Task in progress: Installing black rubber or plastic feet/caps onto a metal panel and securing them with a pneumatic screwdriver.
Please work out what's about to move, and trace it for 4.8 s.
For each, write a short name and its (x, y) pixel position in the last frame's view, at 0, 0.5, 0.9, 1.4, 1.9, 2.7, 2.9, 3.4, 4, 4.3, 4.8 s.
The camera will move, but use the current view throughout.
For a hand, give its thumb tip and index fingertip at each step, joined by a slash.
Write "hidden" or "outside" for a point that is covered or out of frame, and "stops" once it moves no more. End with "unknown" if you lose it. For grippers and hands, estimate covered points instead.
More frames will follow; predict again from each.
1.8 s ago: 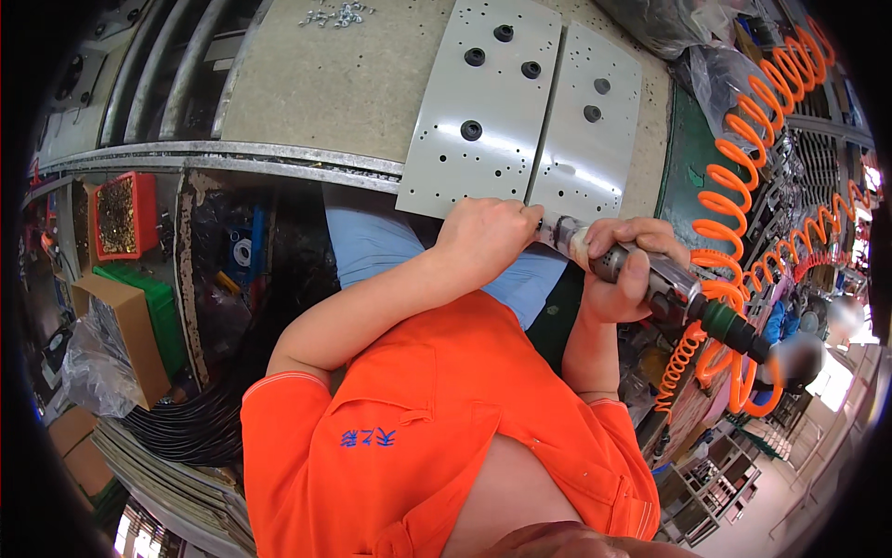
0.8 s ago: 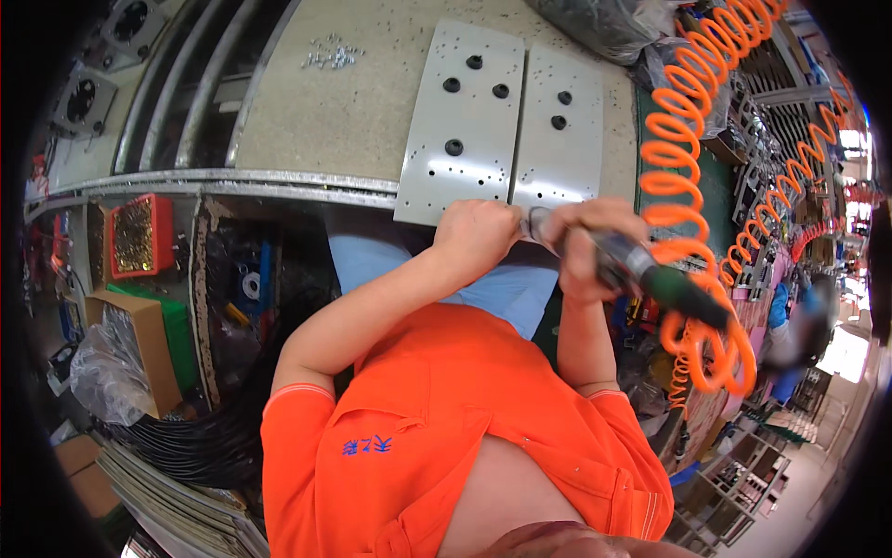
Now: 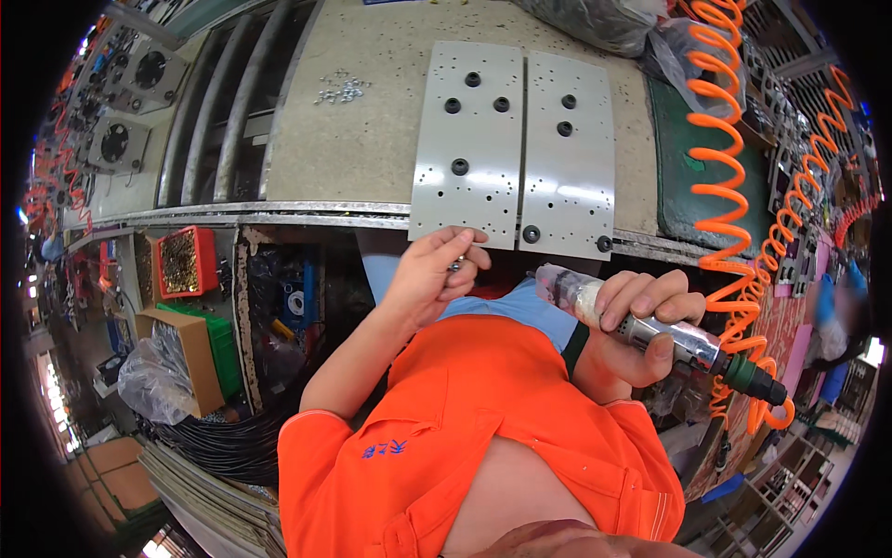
pneumatic screwdriver: (655, 332) (659, 348) (654, 308) (644, 299) (638, 290) (620, 277) (600, 260) (574, 237) (578, 241) (602, 255) (669, 322)
black rubber foot: (460, 166) (460, 166) (460, 166) (460, 166) (460, 166) (508, 233) (510, 235) (507, 234) stops
handful of small silver screws: (456, 264) (490, 282) (481, 285) (491, 281) hidden hidden hidden hidden hidden hidden hidden
left hand: (466, 236)/(483, 239) (508, 248)/(519, 268) (497, 250)/(513, 262) (502, 246)/(516, 261) (486, 191)/(498, 194) (510, 245)/(506, 221) (511, 247)/(508, 220) (514, 247)/(510, 223) (515, 247)/(513, 224) (507, 239)/(504, 222) (481, 218)/(485, 212)
right hand: (669, 350)/(668, 312) (662, 369)/(669, 330) (680, 323)/(674, 289) (669, 322)/(661, 286) (674, 319)/(674, 278) (633, 290)/(636, 256) (599, 269)/(603, 236) (529, 220)/(553, 206) (533, 223)/(558, 214) (577, 245)/(590, 219) (694, 327)/(694, 297)

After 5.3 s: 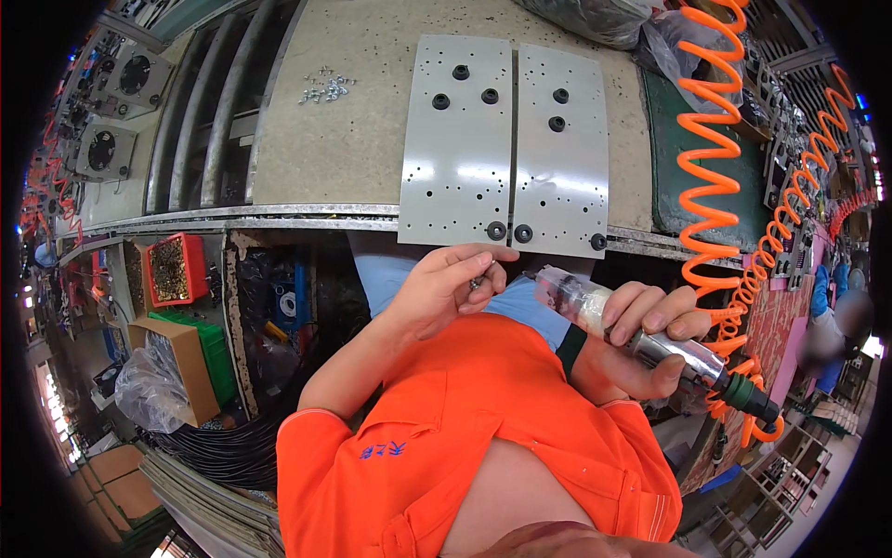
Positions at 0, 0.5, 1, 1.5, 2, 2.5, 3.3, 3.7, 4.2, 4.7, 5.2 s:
pneumatic screwdriver: (652, 343) (645, 344) (635, 330) (657, 299) (561, 292) (454, 240) (422, 220) (415, 219) (516, 242) (669, 302) (674, 331)
black rubber foot: (440, 100) (440, 100) (440, 100) (437, 102) (409, 230) (410, 229) hidden hidden (409, 227) stops
left hand: (492, 243)/(511, 262) (507, 248)/(526, 270) (499, 224)/(541, 239) (442, 112)/(429, 95) (413, 243)/(404, 218) (419, 241)/(408, 218) (422, 240)/(411, 219) (421, 240)/(412, 221) (422, 237)/(413, 215) (380, 238)/(396, 226) (495, 249)/(511, 265)
right hand: (681, 370)/(680, 328) (668, 387)/(672, 338) (670, 373)/(671, 327) (699, 331)/(695, 288) (575, 316)/(577, 265) (435, 252)/(447, 204) (384, 209)/(404, 191) (378, 212)/(402, 198) (520, 246)/(522, 201) (706, 309)/(699, 274) (701, 352)/(700, 309)

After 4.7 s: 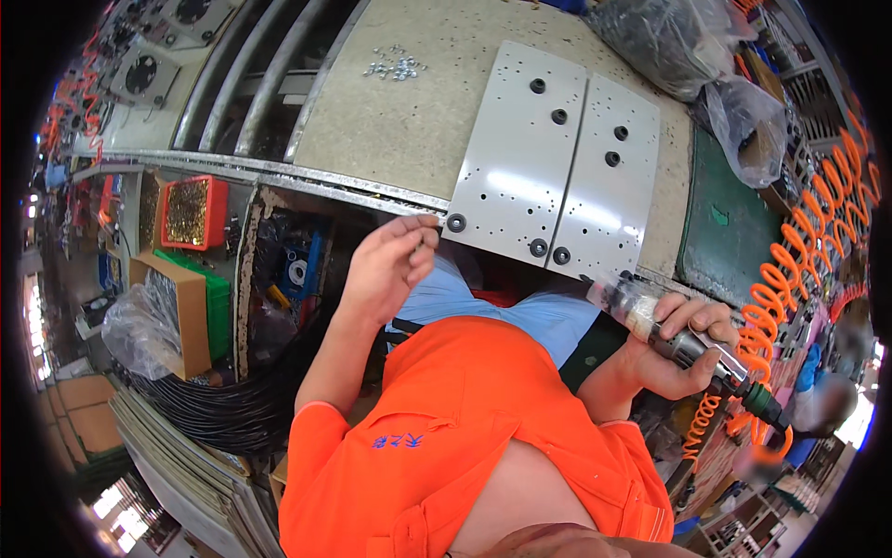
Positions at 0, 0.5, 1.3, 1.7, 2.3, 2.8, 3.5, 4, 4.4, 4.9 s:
pneumatic screwdriver: (689, 346) (690, 373) (678, 354) (678, 364) (674, 326) (725, 213) outside outside outside outside
black rubber foot: (537, 85) (537, 85) (537, 85) (537, 85) (537, 85) (537, 85) (503, 56) stops
handful of small silver screws: hidden (515, 295) (524, 297) (528, 300) (534, 288) hidden hidden hidden hidden hidden
left hand: (425, 229)/(440, 221) (536, 265)/(546, 284) (543, 258)/(548, 282) (551, 259)/(549, 287) (553, 245)/(561, 270) (552, 145)/(550, 142) (502, 66)/(497, 54) (502, 69)/(497, 63) (507, 70)/(494, 71) (510, 70)/(496, 76)
right hand: (719, 358)/(719, 326) (710, 395)/(715, 357) (699, 378)/(703, 340) (688, 396)/(696, 357) (715, 337)/(711, 310) (757, 234)/(751, 190) outside outside outside outside

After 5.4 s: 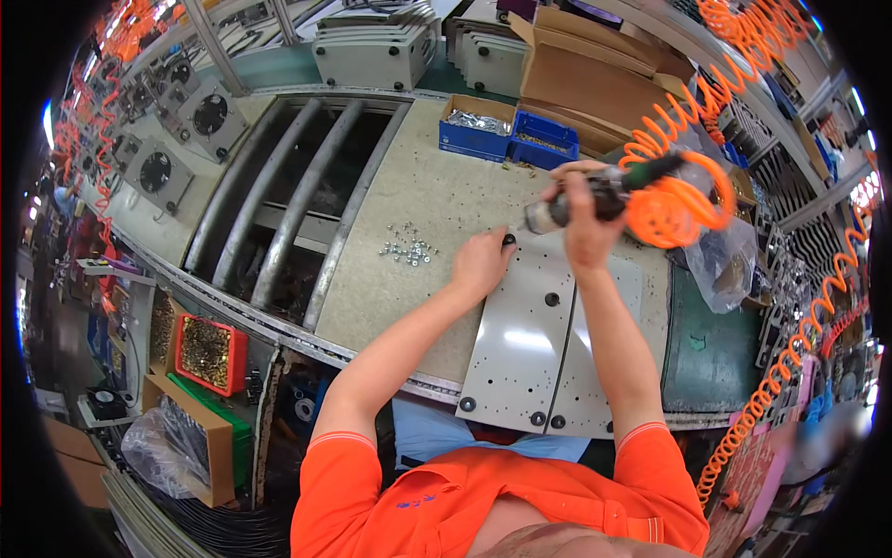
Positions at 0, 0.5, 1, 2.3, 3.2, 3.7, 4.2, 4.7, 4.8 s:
pneumatic screwdriver: (596, 195) (693, 465) (685, 497) (708, 385) (626, 213) (614, 203) (612, 207) (720, 356) (721, 417)
black rubber foot: (552, 299) (552, 299) (552, 299) (545, 287) (554, 249) stops
left hand: (514, 246)/(506, 240) (504, 247)/(506, 250) (568, 410)/(578, 417) (541, 295)/(536, 278) (554, 261)/(547, 255) (560, 261)/(547, 262) (560, 260)/(546, 260) (556, 256)/(550, 239) (554, 253)/(545, 237)
right hand: (574, 179)/(575, 179) (711, 463)/(710, 443) (696, 516)/(697, 485) (730, 410)/(730, 370) (603, 198)/(606, 195) (586, 189)/(592, 194) (579, 196)/(589, 200) (728, 340)/(727, 327) (735, 411)/(734, 392)

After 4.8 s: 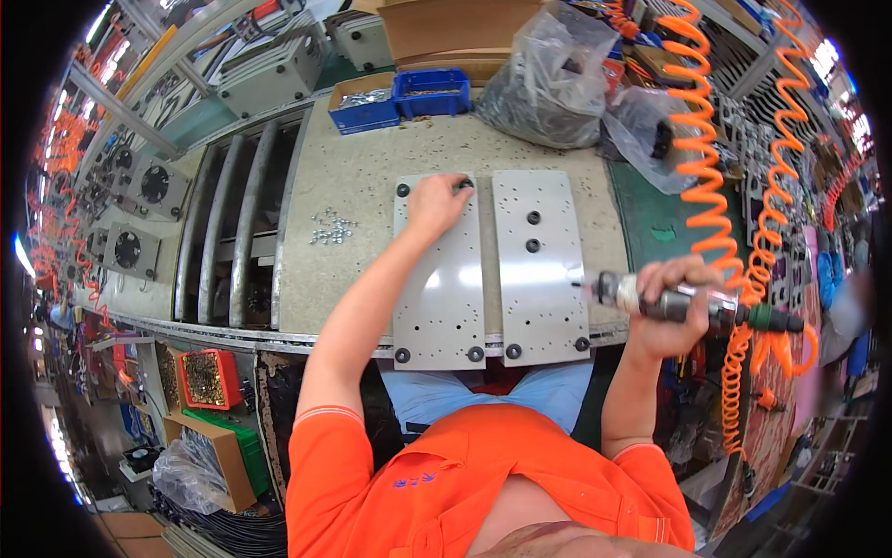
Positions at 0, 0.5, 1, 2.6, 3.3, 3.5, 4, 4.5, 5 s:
pneumatic screwdriver: (686, 304) (685, 407) (674, 426) (630, 179) (548, 119) (535, 125) (512, 122) (509, 115) (575, 129)
black rubber foot: (534, 218) (534, 218) (534, 218) (501, 184) (504, 187) hidden hidden hidden hidden
left hand: (472, 190)/(462, 179) (537, 317)/(541, 342) (551, 346)/(560, 375) (506, 196)/(501, 184) (506, 199)/(498, 191) (506, 200)/(495, 197) (502, 196)/(492, 199) (504, 193)/(492, 196) (465, 170)/(468, 178)
right hand: (701, 293)/(694, 271) (710, 424)/(703, 391) (694, 454)/(696, 419) (630, 172)/(632, 150) (522, 110)/(526, 110) (507, 118)/(511, 117) (473, 136)/(490, 124) (479, 127)/(490, 127) (540, 120)/(546, 121)

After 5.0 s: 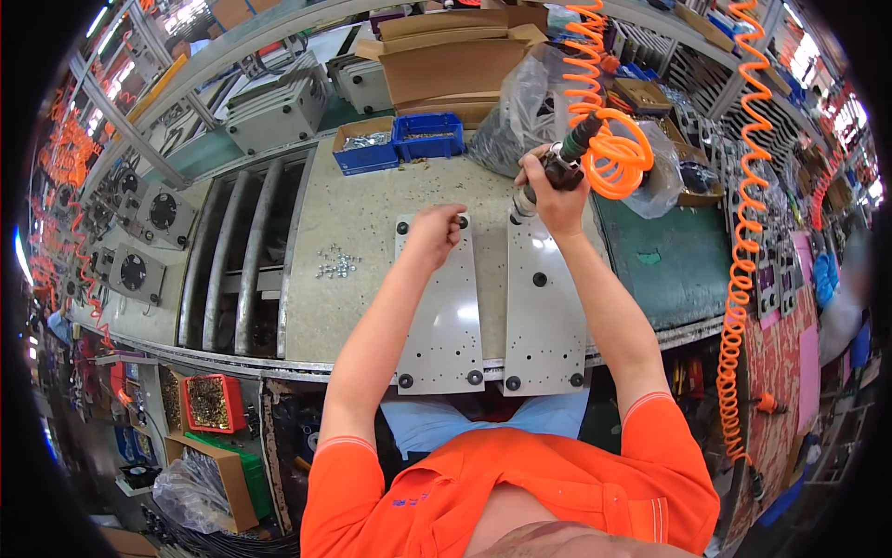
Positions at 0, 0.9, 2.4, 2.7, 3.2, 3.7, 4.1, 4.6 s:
pneumatic screwdriver: (560, 167) (665, 404) (674, 266) (648, 201) (632, 187) (620, 185) (602, 173) (607, 181)
black rubber foot: (539, 279) (539, 279) (551, 244) (562, 231) (564, 229) (565, 230) hidden hidden
left hand: (462, 209)/(465, 216) (526, 339)/(537, 352) (558, 253)/(551, 240) (564, 237)/(559, 223) (564, 235)/(560, 223) (566, 236)/(561, 229) stops
right hand: (529, 160)/(534, 161) (676, 413)/(675, 382) (681, 267)/(681, 243) (637, 190)/(640, 181) (613, 176)/(615, 171) (603, 172)/(603, 171) (575, 166)/(578, 168) (579, 172)/(586, 173)

